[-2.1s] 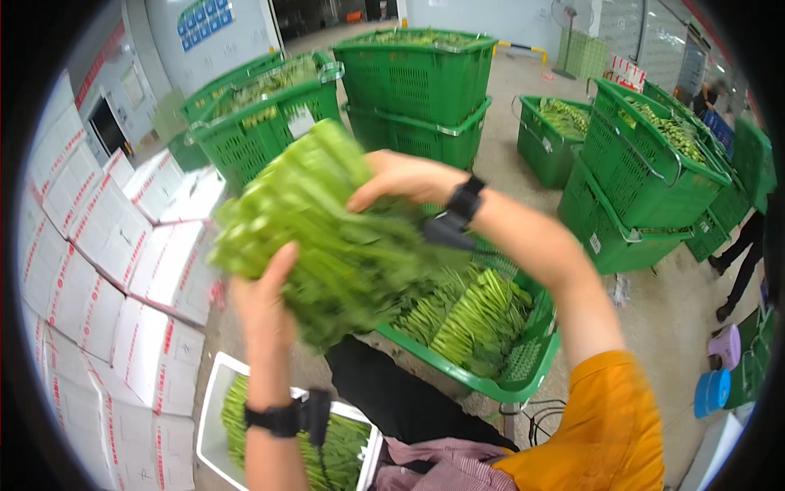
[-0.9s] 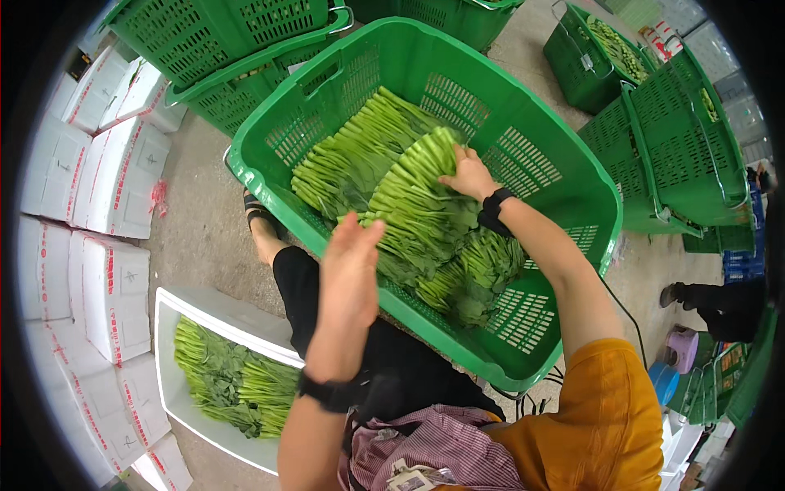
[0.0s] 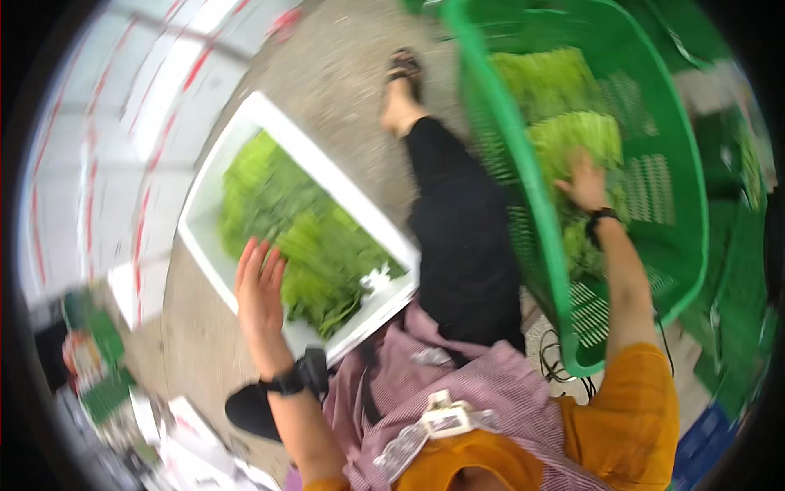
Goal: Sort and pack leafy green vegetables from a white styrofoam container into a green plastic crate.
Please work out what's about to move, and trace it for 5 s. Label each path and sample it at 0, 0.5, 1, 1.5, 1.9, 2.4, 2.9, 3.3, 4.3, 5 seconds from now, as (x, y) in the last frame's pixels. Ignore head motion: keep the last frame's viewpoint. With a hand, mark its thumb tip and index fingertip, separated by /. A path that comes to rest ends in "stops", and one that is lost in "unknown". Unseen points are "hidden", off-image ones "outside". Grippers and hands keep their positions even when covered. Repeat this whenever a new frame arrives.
bunch of leafy greens: (313, 292) (313, 292) (316, 292) (315, 292) (317, 299) (315, 298) (312, 300) (310, 309) (277, 309) (391, 329)
left hand: (252, 253)/(253, 241) (253, 304)/(257, 304) (300, 290)/(279, 295) (311, 290)/(292, 301) (308, 292)/(292, 298) (306, 291)/(294, 289) (303, 299)/(288, 290) (312, 310)/(287, 293) (230, 299)/(251, 264) (277, 360)/(265, 299)
right hand: (559, 183)/(569, 149) (355, 153)/(339, 120) (308, 279)/(296, 254) (298, 290)/(291, 266) (291, 291)/(290, 266) (286, 286)/(296, 254) (304, 300)/(301, 264) (307, 310)/(297, 281) (229, 351)/(181, 263) (381, 300)/(348, 226)

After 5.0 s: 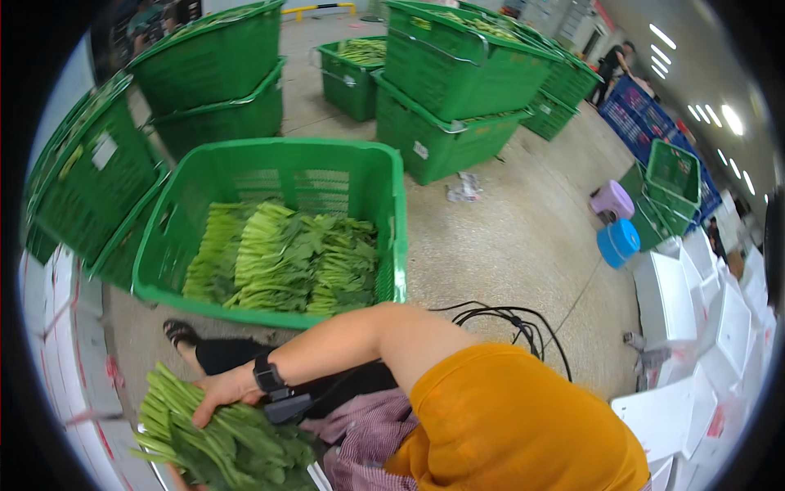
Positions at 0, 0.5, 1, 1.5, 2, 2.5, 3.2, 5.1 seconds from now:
bunch of leafy greens: (221, 436) (226, 290) (323, 268) (290, 212) (285, 237) (288, 226) (288, 226) hidden
single leafy green stalk: hidden hidden hidden hidden (238, 277) (232, 286) (224, 464) hidden
left hand: (191, 487)/(179, 472) (169, 273)/(164, 262) (284, 270)/(282, 273) (251, 217)/(260, 221) (227, 277)/(235, 272) (219, 287)/(226, 283) (189, 450)/(206, 441) outside
right hand: (202, 427)/(175, 416) (239, 248)/(213, 261) (311, 240)/(299, 251) (286, 184)/(270, 187) (281, 252)/(281, 213) (231, 256)/(231, 259) (282, 253)/(276, 244) (224, 457)/(211, 441)

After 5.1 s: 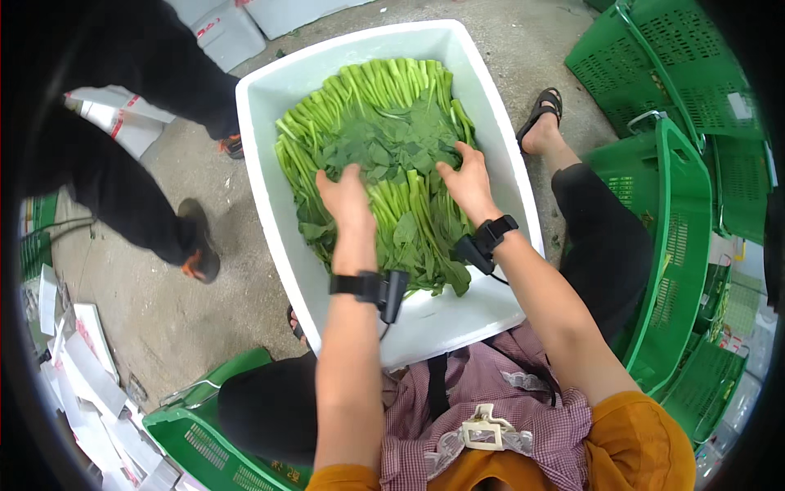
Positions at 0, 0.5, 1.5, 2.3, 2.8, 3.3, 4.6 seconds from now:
left hand: (355, 163)/(321, 172) (356, 138)/(343, 155) (374, 136)/(327, 158) (357, 126)/(333, 154) (342, 113)/(332, 139) (361, 138)/(345, 145) (337, 121)/(339, 132)
right hand: (439, 167)/(457, 147) (459, 149)/(472, 154) (421, 101)/(447, 108) (418, 109)/(428, 108) (418, 110)/(427, 109) (413, 123)/(440, 104) (414, 121)/(417, 125)

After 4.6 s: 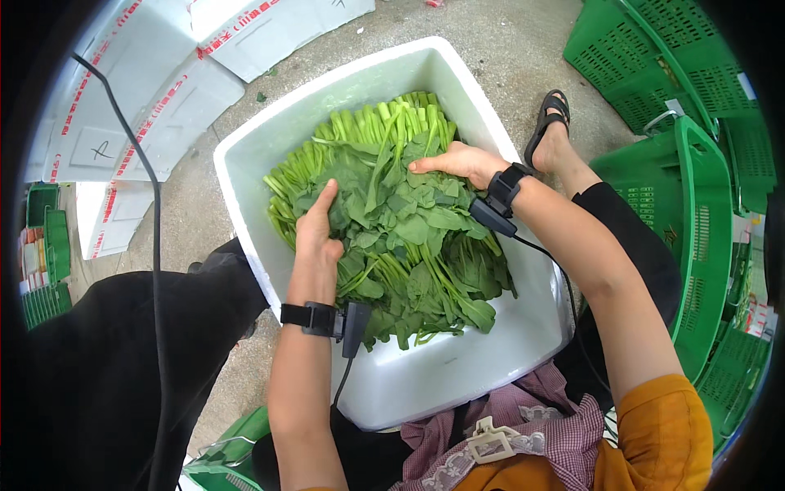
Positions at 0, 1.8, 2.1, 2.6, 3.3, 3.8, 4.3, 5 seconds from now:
large bunch of leafy greens: (380, 178) (752, 343) (716, 345) (641, 331) (642, 329) (649, 336) (656, 340) (672, 350)
right hand: (409, 167)/(415, 165) (746, 349)/(747, 324) (711, 359)/(712, 339) (678, 349)/(691, 320) (596, 302)/(600, 276) (622, 306)/(631, 286) (629, 307)/(636, 286) (682, 254)/(684, 256)

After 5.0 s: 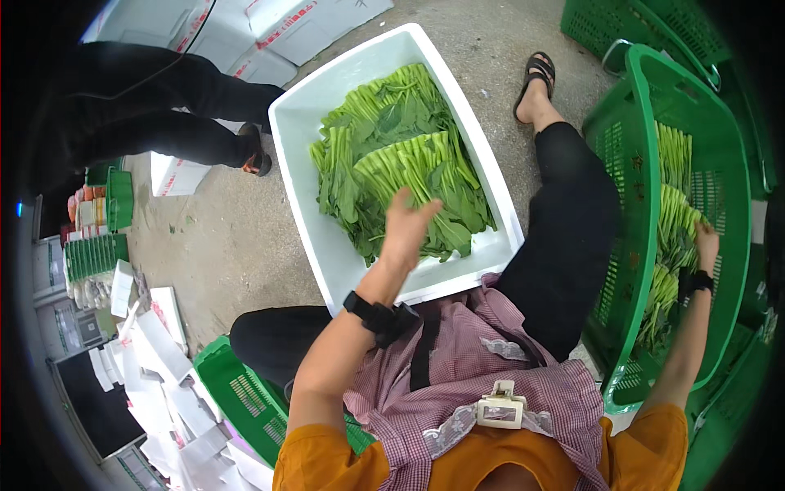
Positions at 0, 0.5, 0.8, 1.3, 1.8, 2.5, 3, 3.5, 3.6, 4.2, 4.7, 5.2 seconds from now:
small bunch of leafy greens: (341, 182) (335, 170) (339, 161) (340, 177) (474, 153) (721, 308) hidden hidden hidden hidden hidden hidden
wide bunch of leafy greens: (423, 190) (423, 190) (423, 190) (423, 190) (423, 190) (423, 190) (423, 190) (423, 190) (395, 196) (403, 194) (389, 192) (399, 190)
single leafy green stalk: hidden hidden hidden hidden hidden hidden hidden hidden hidden (454, 168) (417, 188) (438, 174)
left hand: (438, 201)/(411, 193) (347, 161)/(318, 165) (359, 156)/(327, 166) (330, 151)/(344, 146) (386, 133)/(429, 116) (384, 152)/(387, 143) (419, 207)/(395, 203) (378, 210)/(359, 215) (376, 204)/(358, 209) (380, 206)/(355, 219) (427, 192)/(408, 184) (389, 185)/(375, 184)
right hand: (695, 222)/(699, 227) (503, 200)/(498, 174) (463, 218)/(460, 196) (424, 207)/(427, 163) (438, 159)/(458, 95) (710, 306)/(726, 288) (731, 218)/(735, 197) (417, 231)/(421, 197) (417, 217)/(426, 181) (454, 182)/(471, 155) (419, 179)/(417, 177) (441, 169)/(461, 153)

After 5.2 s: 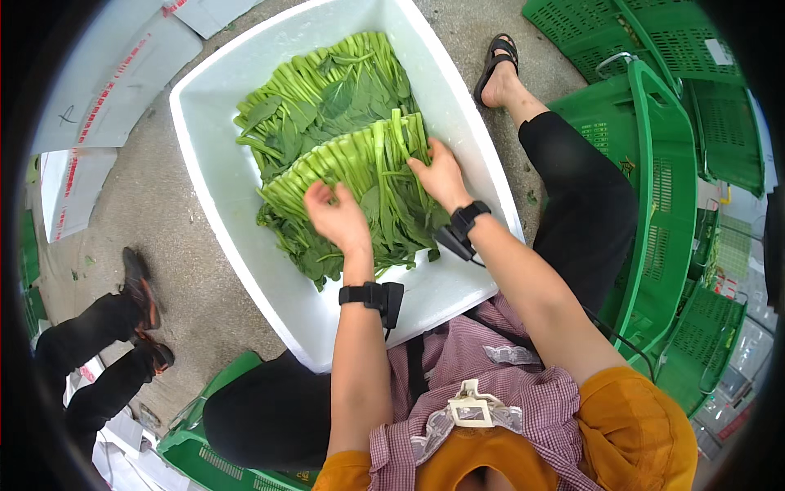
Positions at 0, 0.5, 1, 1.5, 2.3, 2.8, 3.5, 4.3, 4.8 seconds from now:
wide bunch of leafy greens: (358, 190) (359, 192) (355, 193) (359, 197) (362, 198) (362, 191) (357, 191) (393, 199) (700, 191)
left hand: (345, 185)/(324, 184) (312, 204)/(280, 212) (304, 188)/(273, 213) (311, 194)/(283, 209) (313, 199)/(286, 214) (319, 180)/(304, 178) (299, 203)/(316, 203) (325, 245)/(328, 230) (721, 279)/(609, 129)
right hand: (410, 161)/(429, 140) (401, 165)/(432, 139) (393, 149)/(424, 129) (395, 144)/(412, 136) (399, 176)/(409, 150) (410, 169)/(409, 159) (424, 163)/(414, 162) (446, 188)/(421, 171) (723, 205)/(695, 119)

